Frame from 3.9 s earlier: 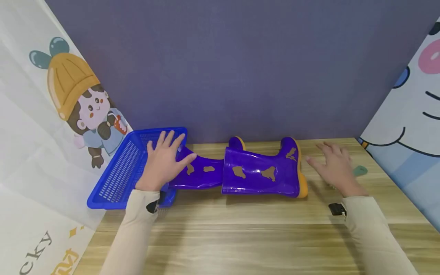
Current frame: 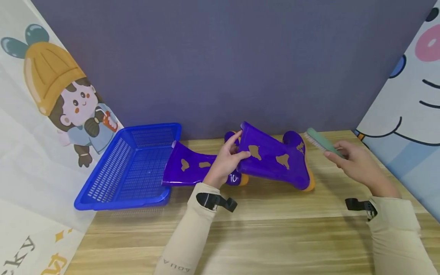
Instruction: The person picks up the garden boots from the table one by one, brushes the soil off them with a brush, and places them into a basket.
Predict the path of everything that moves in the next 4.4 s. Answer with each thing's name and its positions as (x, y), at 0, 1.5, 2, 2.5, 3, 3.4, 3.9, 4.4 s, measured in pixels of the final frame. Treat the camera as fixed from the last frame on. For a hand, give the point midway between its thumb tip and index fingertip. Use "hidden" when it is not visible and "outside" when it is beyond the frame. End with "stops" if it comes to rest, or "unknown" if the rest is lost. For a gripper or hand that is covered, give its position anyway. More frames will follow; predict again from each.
purple rubber boot with orange sole: (278, 160) (280, 154) (277, 153) (275, 152) stops
green scrubbing brush: (327, 146) (291, 140) (277, 145) (264, 142) (263, 147) (261, 147) (264, 148) (267, 147)
right hand: (331, 153) (301, 147) (289, 154) (274, 147) (272, 155) (269, 157) (273, 156) (278, 156)

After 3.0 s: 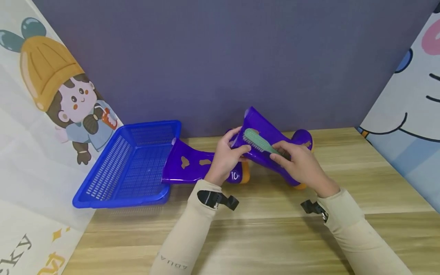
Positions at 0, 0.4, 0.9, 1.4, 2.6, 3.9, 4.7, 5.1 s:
green scrubbing brush: (265, 145) (263, 145) (267, 146) (270, 145) (285, 135) (281, 144) (274, 145) (281, 145)
right hand: (274, 153) (271, 155) (275, 155) (280, 154) (295, 145) (291, 155) (283, 154) (290, 155)

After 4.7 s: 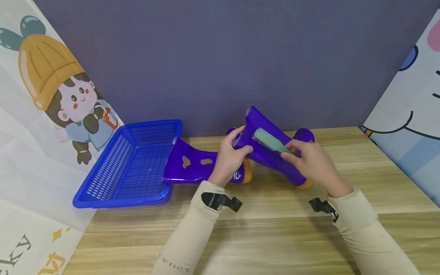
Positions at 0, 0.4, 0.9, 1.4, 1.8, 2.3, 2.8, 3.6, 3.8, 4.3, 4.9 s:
purple rubber boot with orange sole: (278, 150) (277, 150) (277, 150) (277, 150) (274, 150) (272, 153) (269, 155) (271, 153) stops
green scrubbing brush: (276, 144) (283, 144) (294, 140) (284, 143) (290, 146) (283, 146) (274, 149) (305, 148) (303, 152) (310, 151) (317, 151)
left hand: (252, 137) (251, 137) (251, 136) (250, 136) (246, 135) (247, 137) (245, 136) (239, 136) stops
right hand: (286, 154) (293, 154) (305, 150) (294, 152) (300, 154) (291, 154) (284, 155) (317, 158) (315, 163) (322, 165) (329, 165)

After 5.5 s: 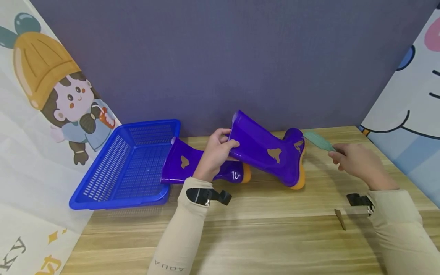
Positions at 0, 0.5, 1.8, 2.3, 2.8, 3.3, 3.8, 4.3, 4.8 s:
green scrubbing brush: (323, 144) (309, 151) (308, 150) (321, 150) (328, 144) (320, 153) (320, 145) (322, 146) (333, 144)
right hand: (333, 156) (322, 165) (320, 158) (334, 158) (340, 149) (332, 158) (332, 150) (334, 152) (346, 150)

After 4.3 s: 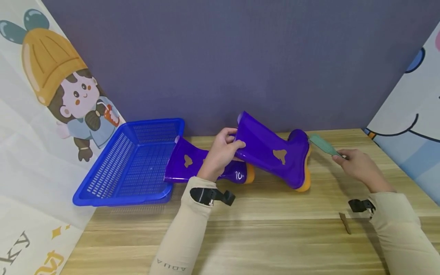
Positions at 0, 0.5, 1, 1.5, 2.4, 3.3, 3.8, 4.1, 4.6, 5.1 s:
green scrubbing brush: (327, 147) (339, 146) (322, 145) (291, 154) (300, 156) (295, 157) (305, 157) (307, 152) (295, 159) (306, 159)
right hand: (340, 154) (352, 153) (333, 151) (303, 163) (311, 162) (305, 163) (316, 163) (318, 157) (306, 164) (318, 165)

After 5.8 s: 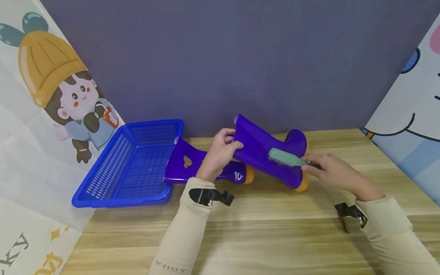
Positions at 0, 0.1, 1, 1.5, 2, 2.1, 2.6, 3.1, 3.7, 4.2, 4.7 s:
green scrubbing brush: (293, 160) (295, 159) (311, 159) (300, 155) (312, 156) (315, 157) (322, 150) (321, 158) (338, 150) (337, 147) (339, 145)
left hand: (242, 138) (242, 138) (242, 137) (241, 137) (241, 137) (242, 137) (242, 137) (242, 137) (241, 138) (244, 136) (251, 134)
right hand: (304, 166) (306, 167) (323, 163) (312, 161) (323, 162) (327, 162) (335, 154) (332, 162) (354, 154) (354, 150) (355, 148)

